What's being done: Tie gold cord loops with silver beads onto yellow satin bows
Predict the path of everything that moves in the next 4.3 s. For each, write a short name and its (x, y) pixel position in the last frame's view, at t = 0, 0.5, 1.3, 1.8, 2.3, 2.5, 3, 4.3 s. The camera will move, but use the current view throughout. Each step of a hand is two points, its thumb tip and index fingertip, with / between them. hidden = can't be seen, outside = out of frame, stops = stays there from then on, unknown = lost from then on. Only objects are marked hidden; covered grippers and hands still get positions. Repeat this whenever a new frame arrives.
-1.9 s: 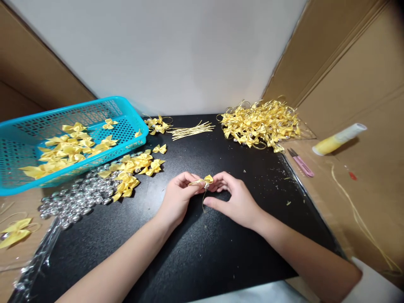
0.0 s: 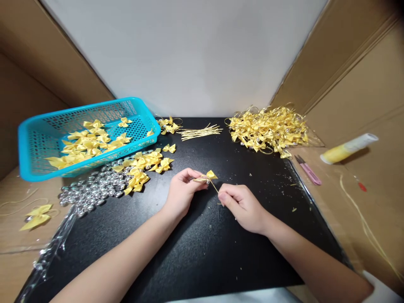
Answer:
yellow satin bow: (209, 177) (211, 178) (212, 180) (214, 183) (215, 184) (214, 184) (217, 185) (220, 186)
thin gold cord: (216, 189) (222, 181) (230, 172) (233, 174) (233, 176) (236, 177) (227, 185) (212, 175)
left hand: (209, 179)/(199, 182) (210, 180)/(201, 182) (214, 183)/(213, 180) (217, 187)/(216, 185) (214, 188)/(217, 186) (215, 188)/(217, 187) (217, 188)/(217, 185) (220, 192)/(218, 187)
right hand: (219, 194)/(231, 208) (234, 180)/(239, 198) (241, 165)/(242, 174) (252, 158)/(253, 156) (259, 151)/(258, 152) (266, 157)/(263, 156) (237, 179)/(233, 182) (225, 192)/(227, 204)

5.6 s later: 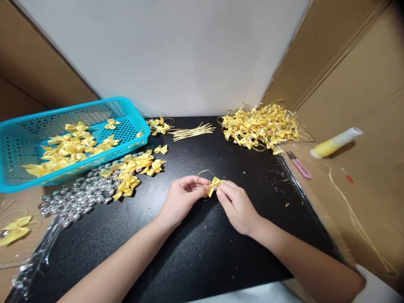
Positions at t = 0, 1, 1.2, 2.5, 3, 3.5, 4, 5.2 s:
thin gold cord: (206, 171) (205, 170) (205, 174) (205, 177) (207, 191) (201, 186) (197, 185) (196, 181)
left hand: (212, 189)/(209, 186) (210, 187)/(208, 188) (208, 187)/(210, 187) (211, 190)/(210, 192) (210, 194)/(212, 196) (209, 190)/(207, 189) (205, 187)/(207, 192) (203, 185)/(203, 192)
right hand: (218, 190)/(221, 203) (219, 186)/(222, 199) (218, 187)/(223, 200) (220, 185)/(222, 198) (219, 188)/(220, 200) (217, 191)/(217, 200) (217, 193)/(215, 201) (205, 204)/(208, 201)

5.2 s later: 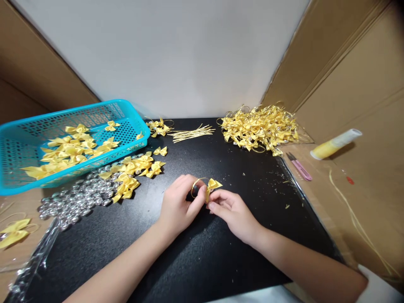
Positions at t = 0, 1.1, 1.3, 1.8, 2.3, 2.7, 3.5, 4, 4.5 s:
thin gold cord: (196, 183) (199, 184) (199, 184) (204, 177) (201, 180) (201, 178) (202, 178) (209, 195) (208, 183)
left hand: (203, 188)/(203, 194) (205, 190)/(205, 195) (206, 190)/(206, 196) (210, 190)/(210, 189) (212, 188)/(212, 194) (211, 186)/(209, 193) (211, 186)/(208, 192) (212, 197)/(211, 200) (212, 191)/(209, 200)
right hand: (205, 206)/(207, 204) (205, 210)/(207, 205) (206, 209)/(208, 204) (210, 201)/(210, 197) (212, 197)/(213, 196) (214, 194)/(216, 198) (223, 190)/(222, 188) (218, 191)/(214, 193) (223, 190)/(220, 192)

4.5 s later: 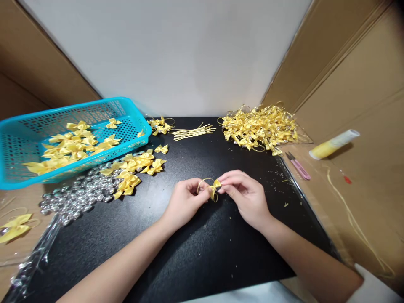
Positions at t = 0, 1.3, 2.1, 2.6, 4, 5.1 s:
thin gold cord: (208, 180) (211, 190) (214, 188) (213, 183) (214, 183) (224, 184)
left hand: (213, 189)/(209, 197) (219, 196)/(211, 199) (218, 196)/(213, 194) (215, 195)/(210, 194) (217, 192)/(211, 193) (214, 191)/(208, 191)
right hand: (224, 187)/(221, 189) (220, 189)/(220, 189) (219, 193)/(219, 191) (224, 188)/(227, 188) (227, 183)/(229, 179) (238, 175)/(238, 173)

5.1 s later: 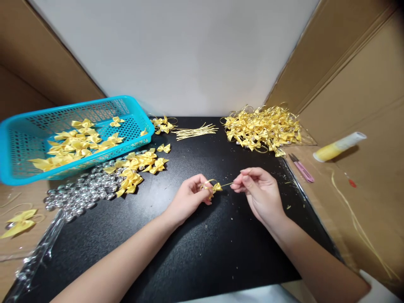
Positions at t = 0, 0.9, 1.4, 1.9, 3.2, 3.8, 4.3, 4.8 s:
yellow satin bow: (217, 188) (217, 189) (216, 187) (221, 194) (223, 199) (221, 197) stops
thin gold cord: (226, 184) (227, 183) (235, 172) (226, 184) (220, 188) (235, 185) stops
left hand: (216, 191)/(210, 191) (218, 192)/(211, 192) (214, 188)/(210, 189) (220, 194)/(214, 194) (222, 203)/(219, 202) (215, 201)/(214, 200) (218, 200)/(214, 196) (218, 199)/(216, 195)
right hand: (241, 176)/(241, 174) (248, 170)/(246, 168) (242, 171)/(233, 166) (240, 176)/(232, 173) (235, 185)/(226, 185) (257, 173)/(247, 174) (265, 165)/(258, 163) (263, 163)/(255, 164)

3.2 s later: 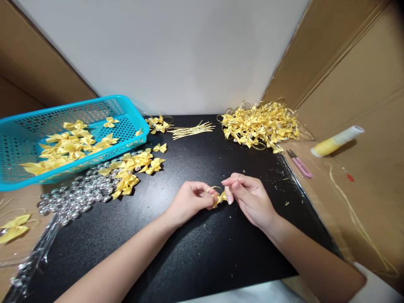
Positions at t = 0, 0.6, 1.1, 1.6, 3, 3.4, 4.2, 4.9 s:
yellow satin bow: (220, 198) (219, 196) (218, 195) (218, 194) (219, 190) (217, 191) (207, 178) (204, 179)
thin gold cord: (217, 187) (232, 184) (233, 183) (233, 181) (233, 180) (233, 178) (224, 183) (213, 171)
left hand: (219, 202)/(217, 201) (213, 200)/(212, 199) (216, 199)/(212, 195) (216, 198)/(213, 194) (217, 193)/(215, 189) (216, 194)/(214, 193) (208, 184)/(207, 174) (208, 177)/(215, 179)
right hand: (232, 184)/(223, 184) (253, 172)/(244, 172) (262, 163)/(255, 161) (260, 160)/(252, 162) (255, 164)/(247, 168) (264, 161)/(256, 165) (238, 184)/(228, 177) (215, 195)/(205, 193)

